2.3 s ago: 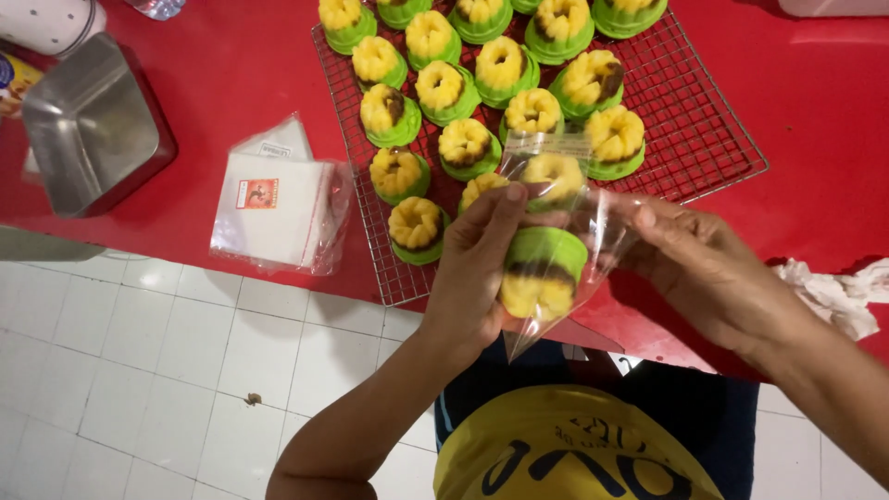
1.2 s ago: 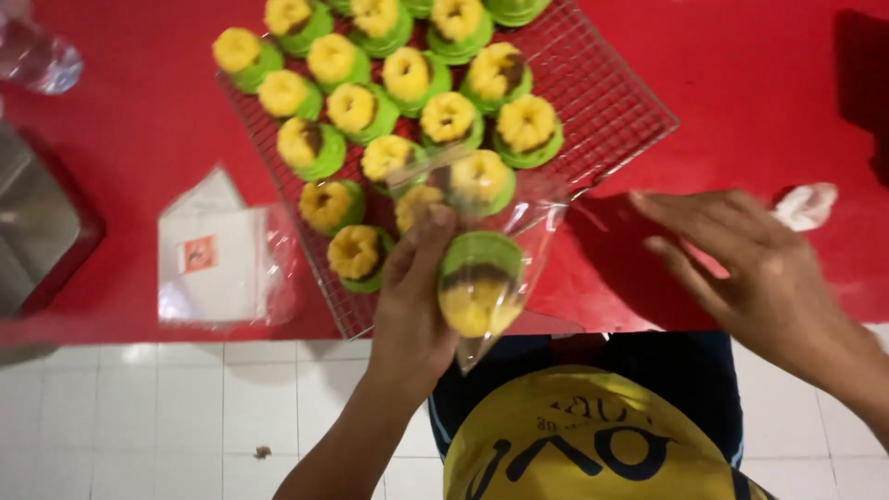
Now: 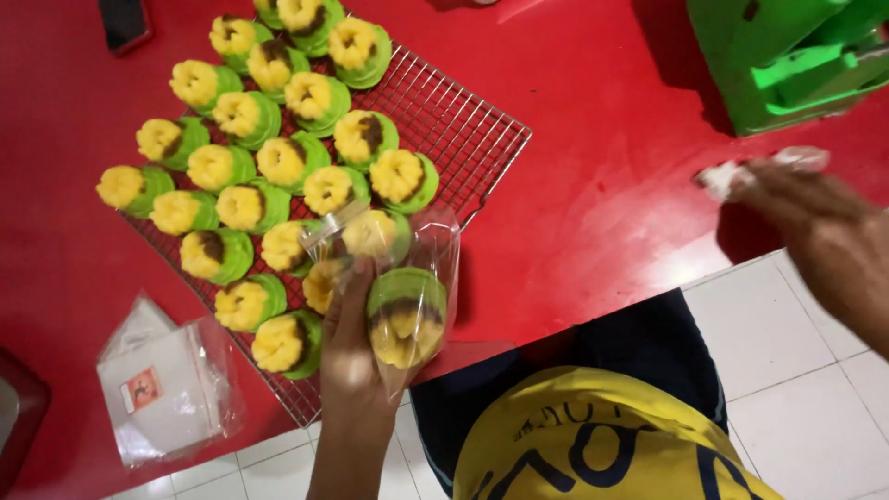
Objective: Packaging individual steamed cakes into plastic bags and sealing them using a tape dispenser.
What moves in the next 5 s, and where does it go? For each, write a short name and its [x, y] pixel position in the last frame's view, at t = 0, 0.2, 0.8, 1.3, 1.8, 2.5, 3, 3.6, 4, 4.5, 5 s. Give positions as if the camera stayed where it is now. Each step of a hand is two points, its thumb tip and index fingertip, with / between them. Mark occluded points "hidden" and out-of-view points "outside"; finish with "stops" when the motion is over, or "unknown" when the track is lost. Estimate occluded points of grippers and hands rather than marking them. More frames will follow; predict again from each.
yellow and green cake in a clear plastic bag: [407, 314] [420, 312] [437, 287] [442, 311] [447, 326] [450, 313] [448, 317] [459, 314] [459, 305] [504, 290] [524, 266]
crumpled white tissue: [761, 171] [747, 165] [656, 188] [634, 200] stops
left hand: [367, 264]/[378, 234] [386, 261]/[394, 234] [393, 239]/[400, 246] [396, 260]/[418, 263] [349, 269]/[388, 281] [355, 289]/[389, 346] [382, 285]/[409, 277] [410, 277]/[422, 266] [407, 267]/[422, 253] [405, 235]/[441, 222] [401, 199]/[447, 210]
right hand: [788, 219]/[732, 177] [749, 200]/[733, 169] [703, 219]/[643, 173] [508, 263]/[473, 261] [479, 253]/[463, 265] [496, 240]/[477, 247] [500, 233]/[473, 253] [482, 266]/[478, 267] [491, 262]/[449, 272] [529, 252]/[494, 268] [560, 237]/[526, 243]

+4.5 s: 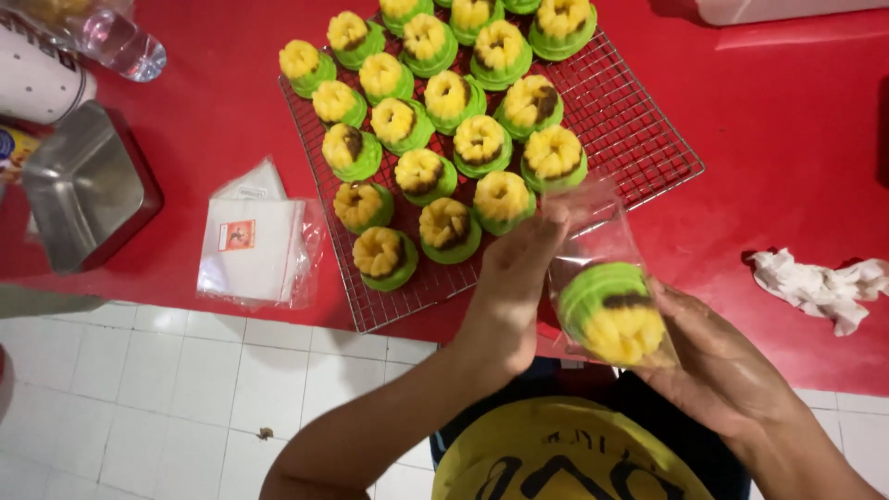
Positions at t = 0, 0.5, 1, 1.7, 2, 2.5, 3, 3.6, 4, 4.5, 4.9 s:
yellow and green cake in a clear plastic bag: [613, 310] [642, 297] [637, 300] [634, 287] [624, 284] [615, 310] [590, 310] [579, 302] [589, 300] [578, 289] [566, 294]
left hand: [562, 218]/[588, 222] [570, 185]/[596, 213] [611, 215]/[601, 223] [602, 237]/[580, 284] [584, 248]/[605, 265] [592, 362]/[615, 262] [564, 357]/[588, 287] [557, 343]/[576, 296] [571, 344]/[583, 277] [553, 326]/[583, 284] [526, 314]/[580, 291]
right hand: [647, 287]/[597, 286] [687, 287]/[640, 278] [682, 288]/[635, 269] [676, 270]/[634, 249] [665, 262]/[658, 210] [676, 276]/[615, 288] [662, 256]/[625, 247] [677, 269]/[666, 234] [653, 264]/[667, 236] [671, 296]/[684, 251] [665, 312]/[649, 285]

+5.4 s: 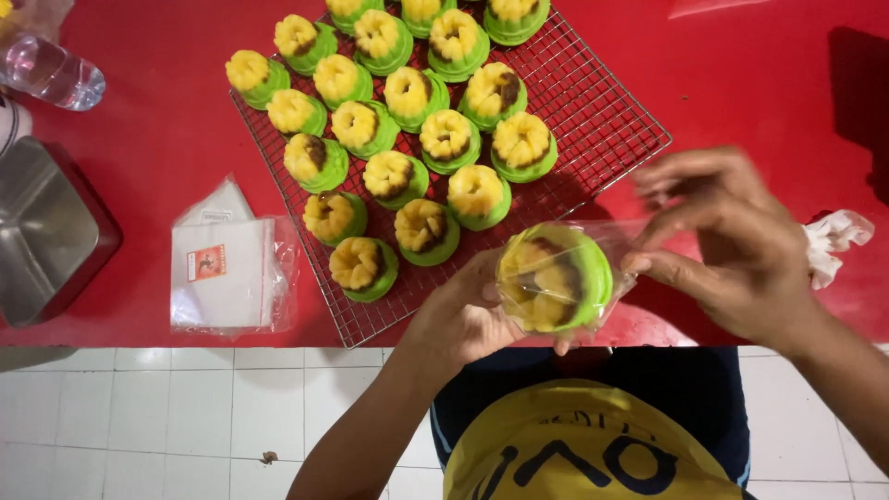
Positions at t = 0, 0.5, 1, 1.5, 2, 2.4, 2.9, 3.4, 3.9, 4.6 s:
yellow and green cake in a clear plastic bag: [553, 278] [557, 264] [563, 242] [581, 223] [661, 194] [666, 176] [681, 179] [674, 190] [683, 188] [689, 181]
left hand: [510, 278]/[562, 273] [513, 279]/[547, 267] [521, 268]/[532, 207] [544, 252]/[551, 179] [604, 188]/[625, 165] [596, 182]/[608, 124] [688, 218]/[657, 134] [710, 243]/[656, 128] [686, 214]/[672, 144] [694, 204]/[661, 134]
right hand: [630, 270]/[641, 241] [628, 231]/[628, 223] [632, 238]/[618, 229] [649, 239]/[638, 216] [691, 245]/[696, 169] [697, 206]/[688, 137] [703, 208]/[693, 145] [709, 203]/[692, 149] [713, 216]/[703, 155] outside

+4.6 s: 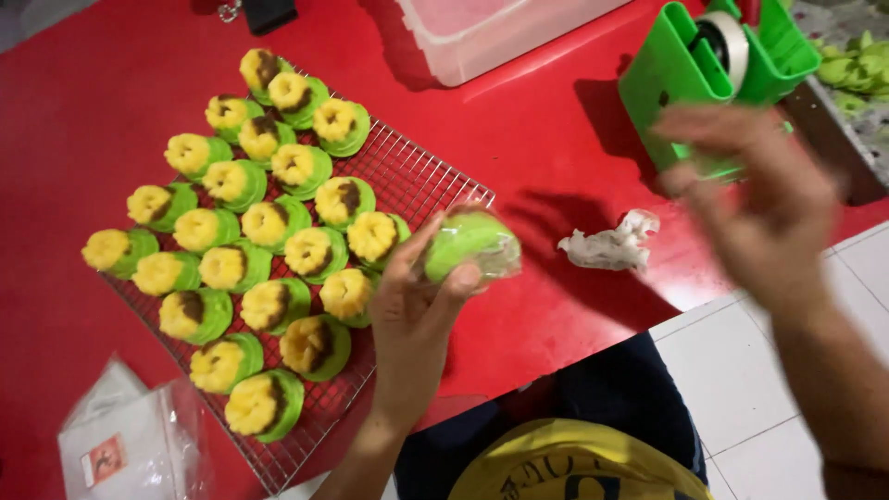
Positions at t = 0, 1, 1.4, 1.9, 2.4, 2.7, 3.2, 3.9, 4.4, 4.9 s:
yellow and green cake in a clear plastic bag: [469, 249] [757, 1] [762, 8] [769, 14] outside [706, 7] [625, 61] [620, 82] [631, 97] [627, 98]
left hand: [469, 270]/[443, 216] [733, 56]/outside [751, 47]/outside [768, 42]/outside [770, 27]/outside [702, 33]/outside [620, 80]/[585, 29] [617, 105]/[586, 52] [633, 134]/[601, 74] [621, 142]/[601, 86]
right hand: [673, 168]/[670, 137] [736, 91]/[728, 110] [785, 91]/[772, 103] [765, 146]/[767, 160] [763, 145]/[762, 159] [763, 149]/[762, 155] [774, 147]/[775, 149] [802, 169]/[784, 184] [662, 135]/[650, 147] [644, 123]/[642, 156]

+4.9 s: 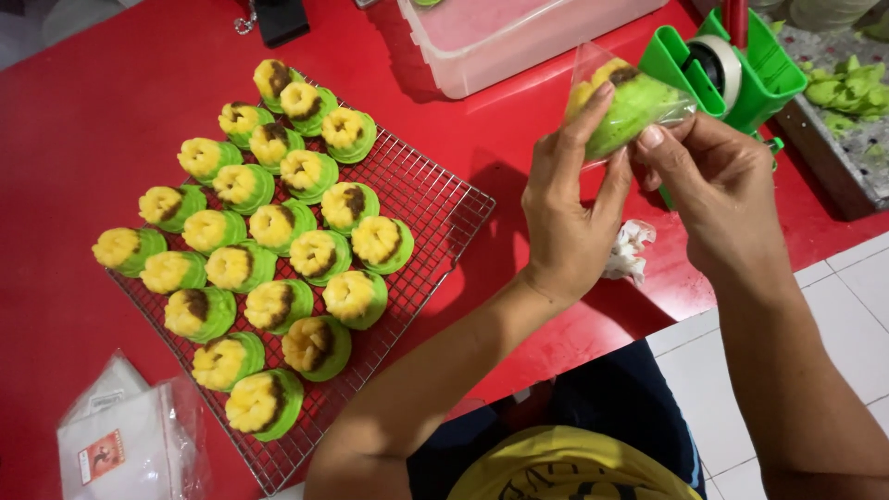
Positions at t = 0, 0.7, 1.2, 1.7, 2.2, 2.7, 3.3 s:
yellow and green cake in a clear plastic bag: [628, 107] [619, 114] [616, 111] [608, 119] [599, 133] [603, 136] [603, 204]
left hand: [622, 150]/[603, 95] [610, 155]/[592, 98] [609, 150]/[576, 95] [593, 139]/[576, 109] [593, 141]/[573, 117] [595, 156]/[574, 113] [606, 245]/[565, 159]
right hand: [644, 131]/[642, 162] [633, 145]/[618, 161] [626, 138]/[651, 155] [620, 155]/[651, 148] [610, 180]/[646, 147] [643, 187]/[655, 117] [650, 209]/[626, 148]

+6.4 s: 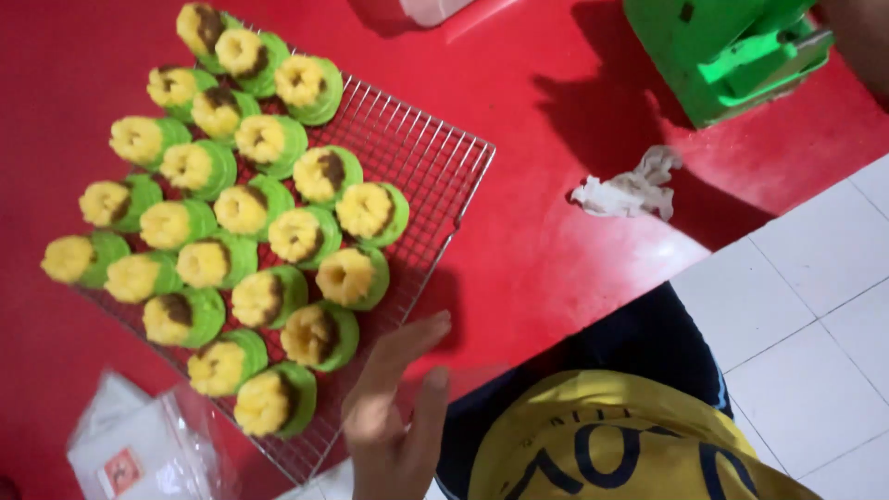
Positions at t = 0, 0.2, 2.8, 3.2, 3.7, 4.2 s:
pack of plastic bags with an orange label: [146, 456] [146, 456] [146, 456] [132, 490] outside outside
left hand: [439, 368]/[443, 331] [471, 387]/[474, 349] [204, 458]/[177, 456] outside outside outside

